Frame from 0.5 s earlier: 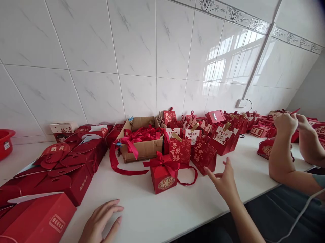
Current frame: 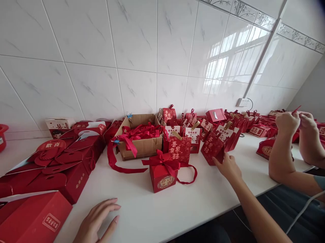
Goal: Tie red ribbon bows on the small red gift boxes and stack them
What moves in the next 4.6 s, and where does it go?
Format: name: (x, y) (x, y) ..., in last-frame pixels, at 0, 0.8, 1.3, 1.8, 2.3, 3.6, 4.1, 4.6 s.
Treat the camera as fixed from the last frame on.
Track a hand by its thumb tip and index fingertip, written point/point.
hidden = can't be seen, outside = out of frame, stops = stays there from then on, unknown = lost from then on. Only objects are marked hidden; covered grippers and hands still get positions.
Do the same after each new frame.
small red gift box with gold emblem and bow: (164, 173) (164, 173) (164, 173) (164, 173) (164, 173) (164, 173) (164, 173) (177, 168)
red patterned gift pouch: (213, 148) (198, 142) (205, 139) (210, 141) stops
red patterned gift pouch: (179, 148) (179, 148) (179, 148) (180, 149) (196, 142) (198, 139) (200, 144) (200, 144)
right hand: (214, 156)/(222, 153) (197, 150)/(199, 147) (201, 145)/(207, 149) (184, 155)/(186, 144) (192, 147)/(204, 140) (186, 145)/(193, 140) (170, 172)/(170, 152) (184, 174)/(185, 158)

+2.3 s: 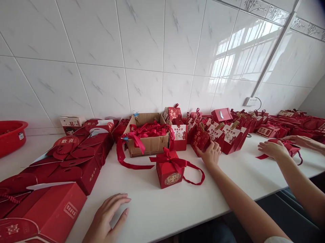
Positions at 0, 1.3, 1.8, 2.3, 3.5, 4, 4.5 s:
small red gift box with gold emblem and bow: (170, 171) (170, 171) (170, 171) (183, 165) (177, 145) stops
red satin ribbon: (201, 181) (201, 181) (201, 181) (201, 181) (201, 181) (188, 184) (190, 180)
small red gift box with cream label: (45, 215) (45, 215) (45, 215) (45, 215) (45, 215) (42, 223) (86, 227)
left hand: (127, 210)/(128, 201) (127, 211)/(129, 202) (127, 210)/(130, 203) (128, 211)/(130, 204) (96, 228)/(97, 214) (52, 217)/outside (69, 234)/(55, 205)
right hand: (198, 145)/(210, 139) (192, 143)/(198, 139) (177, 169)/(177, 150) (191, 172)/(192, 156) (177, 161)/(174, 158) (180, 174)/(188, 176) (184, 172)/(184, 175)

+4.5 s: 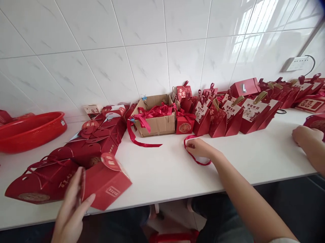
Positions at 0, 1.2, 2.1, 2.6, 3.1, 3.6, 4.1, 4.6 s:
red satin ribbon: (193, 157) (123, 102) (82, 91) (121, 92) (152, 119) (174, 115) (103, 104) (114, 108)
small red gift box with cream label: (104, 184) (138, 145) (138, 145) (138, 145) (138, 145) (147, 151) stops
left hand: (93, 187)/(80, 167) (136, 102)/(145, 122) unknown
right hand: (189, 150)/(189, 153) (138, 110)/(140, 114) (165, 110)/(170, 121) (214, 75)/(211, 82) (217, 78)/(220, 76) (197, 80)/(195, 82) (165, 131)/(174, 134) (167, 136)/(171, 141)

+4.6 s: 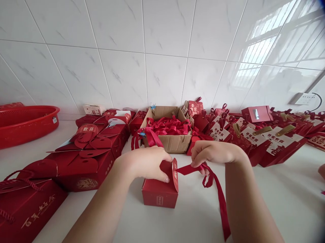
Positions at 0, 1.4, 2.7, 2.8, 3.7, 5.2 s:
red satin ribbon: (209, 175) (202, 175) (186, 163) (178, 159) (175, 180) (161, 167)
small red gift box with cream label: (161, 185) hidden (165, 183) (165, 183) (164, 185) (156, 173)
right hand: (193, 167)/(201, 177) (185, 165)/(194, 173) (241, 108)/(230, 128) (188, 131)/(198, 149) (159, 164)/(176, 165) (183, 174)/(184, 171)

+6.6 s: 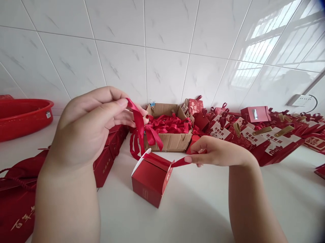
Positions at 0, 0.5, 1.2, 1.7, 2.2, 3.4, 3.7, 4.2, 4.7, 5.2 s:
red satin ribbon: (160, 163) (183, 157) (169, 125) (169, 151) (191, 126) (161, 132) (157, 131) stops
small red gift box with cream label: (151, 180) (156, 188) (166, 195) (170, 192) (173, 191) (169, 184) stops
left hand: (126, 102)/(135, 107) (141, 106)/(148, 110) (170, 104)/(173, 109) (191, 118)/(191, 104) (183, 134)/(181, 133) (165, 107)/(164, 105) (160, 102)/(158, 101) (154, 99)/(151, 95) (156, 100)/(155, 99) (155, 99)/(154, 98)
right hand: (187, 163)/(200, 168) (194, 129)/(198, 145) (197, 127)/(183, 114) (182, 130)/(177, 130) (192, 125)/(191, 124) (204, 119)/(206, 107) (203, 119)/(203, 109) (207, 117)/(207, 107) stops

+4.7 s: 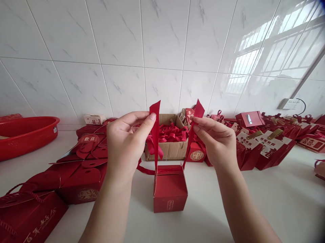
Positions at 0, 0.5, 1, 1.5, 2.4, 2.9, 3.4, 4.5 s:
red satin ribbon: (156, 142) (156, 142) (183, 129) (181, 133) (175, 150) (173, 144) (173, 136) (168, 176)
left hand: (155, 117)/(154, 116) (154, 117)/(153, 116) (183, 131)/(175, 117) (183, 134)/(181, 133) (174, 143)/(172, 150) (176, 142)/(170, 154) (171, 132)/(168, 141) (116, 208)/(111, 220)
right hand: (196, 128)/(195, 119) (196, 128)/(196, 120) (187, 135)/(192, 121) (186, 137)/(179, 133) (181, 155)/(175, 156) (179, 150)/(172, 151) (180, 140)/(176, 139) (218, 185)/(220, 190)

